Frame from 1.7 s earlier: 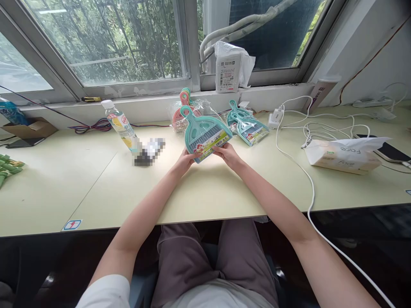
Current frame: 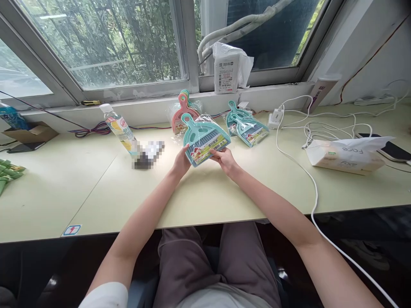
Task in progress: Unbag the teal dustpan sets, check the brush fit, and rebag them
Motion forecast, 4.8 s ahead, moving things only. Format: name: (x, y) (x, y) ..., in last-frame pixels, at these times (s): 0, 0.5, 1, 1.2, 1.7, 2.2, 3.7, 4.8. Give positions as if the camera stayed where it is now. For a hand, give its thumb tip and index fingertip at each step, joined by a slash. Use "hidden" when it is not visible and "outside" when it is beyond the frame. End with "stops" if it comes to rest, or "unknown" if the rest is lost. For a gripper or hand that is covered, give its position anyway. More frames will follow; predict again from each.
bagged teal dustpan and brush set: (205, 141) (201, 142) (188, 153) (204, 139) (205, 143) (192, 141) (206, 150) (209, 145)
left hand: (191, 144)/(198, 141) (166, 138)/(186, 134) unknown
right hand: (209, 149)/(213, 146) (208, 150)/(210, 146) (200, 159)/(199, 154) (210, 148)/(212, 145) (211, 151)/(212, 148) (231, 145)/(227, 137) (218, 156)/(219, 136) (222, 144)/(223, 133)

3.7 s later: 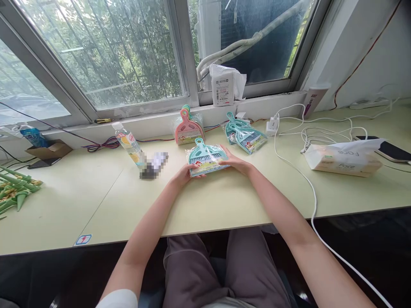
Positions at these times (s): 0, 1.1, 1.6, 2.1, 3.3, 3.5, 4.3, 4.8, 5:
bagged teal dustpan and brush set: (207, 158) (209, 154) (210, 155) (204, 154) (186, 132) (187, 130) stops
left hand: (199, 168)/(203, 163) (204, 166)/(197, 148) (204, 167)/(201, 154) (194, 163)/(184, 150) (175, 143)/(173, 141) (177, 141)/(170, 137) (184, 146)/(187, 137) (185, 146)/(186, 135) (186, 143)/(185, 133)
right hand: (219, 163)/(219, 145) (223, 153)/(222, 142) (224, 151)/(223, 144) (215, 158)/(223, 141) (201, 141)/(201, 139) (202, 137)/(203, 132) (215, 144)/(210, 141) (242, 148)/(239, 143) (241, 148)/(238, 144)

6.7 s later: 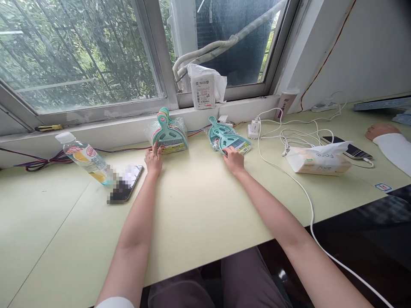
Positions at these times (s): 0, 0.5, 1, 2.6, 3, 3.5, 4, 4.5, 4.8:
teal dustpan: (234, 143) (234, 143) (233, 144) (193, 166) (189, 165) (188, 161) (186, 157) (192, 159) (195, 161)
small teal brush with blue bristles: (232, 141) (232, 141) (232, 143) (191, 165) (188, 163) (187, 160) (184, 157) (191, 158) (194, 160)
colorful paper label card: (241, 147) (241, 147) (240, 148) (202, 169) (200, 167) (199, 163) (197, 160) (204, 163) (206, 166)
clear plastic bag: (236, 144) (236, 144) (236, 145) (196, 168) (193, 166) (192, 163) (189, 159) (196, 160) (199, 162)
left hand: (159, 149)/(155, 142) (161, 149)/(156, 142) (155, 148)/(152, 145) (182, 171)/(182, 167) (182, 170)/(181, 166) (181, 169)/(180, 165) (181, 170)/(179, 164) (184, 172)/(183, 163) (185, 173)/(185, 162)

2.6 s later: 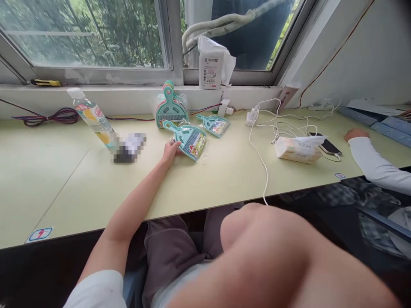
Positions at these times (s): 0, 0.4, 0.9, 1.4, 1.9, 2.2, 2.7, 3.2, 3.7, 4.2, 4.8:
teal dustpan: (190, 140) (187, 139) (187, 135) (185, 131) (191, 133) (194, 135) (192, 138) (196, 138) (194, 145) (207, 135) (195, 140)
small teal brush with blue bristles: (189, 139) (186, 137) (185, 134) (184, 130) (190, 132) (192, 134) (191, 137) (194, 137) (193, 145) (205, 135) (193, 140)
colorful paper label card: (198, 145) (196, 142) (195, 139) (194, 135) (201, 139) (202, 142) (202, 143) (204, 143) (203, 146) (214, 138) (206, 140)
clear plastic bag: (193, 142) (190, 140) (190, 137) (188, 133) (194, 134) (196, 136) (194, 138) (191, 135) (182, 139) (166, 139) (141, 138)
left hand: (180, 143)/(181, 140) (180, 143)/(179, 139) (179, 142)/(178, 138) (180, 141)/(178, 137) (183, 142)/(182, 136) (184, 143)/(184, 135) (179, 143)/(176, 131) (173, 139)/(164, 125) (175, 136)/(176, 136) unknown

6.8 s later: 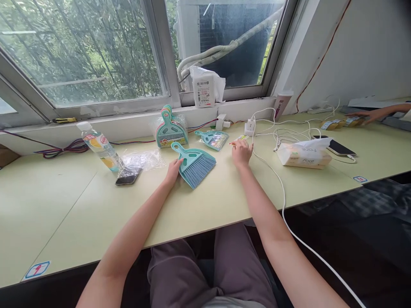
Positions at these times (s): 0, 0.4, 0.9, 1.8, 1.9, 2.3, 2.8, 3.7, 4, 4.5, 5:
teal dustpan: (195, 166) (195, 166) (203, 174) (201, 176) (201, 176) (205, 179) (192, 163) (186, 170) (190, 172) (208, 170) (209, 174)
small teal brush with blue bristles: (195, 164) (194, 165) (202, 173) (199, 173) (198, 174) (202, 177) (223, 153) (227, 170) (228, 170) (209, 171) (209, 175)
colorful paper label card: (239, 141) (241, 149) stops
left hand: (184, 159)/(185, 163) (184, 159)/(184, 164) (190, 163)/(188, 172) (188, 161)/(186, 171) (188, 162)/(185, 172) (191, 166)/(183, 175) (176, 162)/(172, 170) (168, 161)/(167, 167) (176, 163)/(172, 172) (196, 173)/(190, 180) (194, 175)/(193, 160)
right hand: (236, 147)/(232, 146) (235, 150)/(232, 151) (192, 164)/(195, 163) (195, 162)/(197, 166) (196, 160)/(198, 166) (195, 170)/(200, 170) (217, 144)/(215, 148) (221, 162)/(225, 161) (218, 161)/(223, 160) (201, 169)/(201, 168) (200, 172)/(201, 170)

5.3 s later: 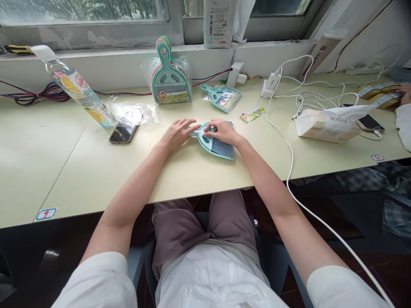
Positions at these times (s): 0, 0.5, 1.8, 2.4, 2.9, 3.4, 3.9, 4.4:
teal dustpan: (215, 139) (217, 132) (207, 141) (193, 140) (196, 118) (189, 120) stops
small teal brush with blue bristles: (215, 140) (217, 133) (207, 140) (193, 137) (196, 115) (189, 117) stops
colorful paper label card: (253, 114) (253, 114) (253, 114) (253, 114) (253, 114) (249, 112) (233, 121) (238, 113)
left hand: (191, 133)/(199, 128) (189, 133)/(198, 131) (185, 126)/(193, 127) (171, 108)/(169, 97) (187, 121)/(188, 120) (182, 121)/(182, 116) stops
right hand: (204, 134)/(205, 133) (205, 130)/(205, 128) (206, 122)/(204, 125) (203, 121)/(201, 128) (237, 96)/(220, 102) (237, 118)/(241, 116) (229, 120)/(230, 116) (233, 114)/(232, 114)

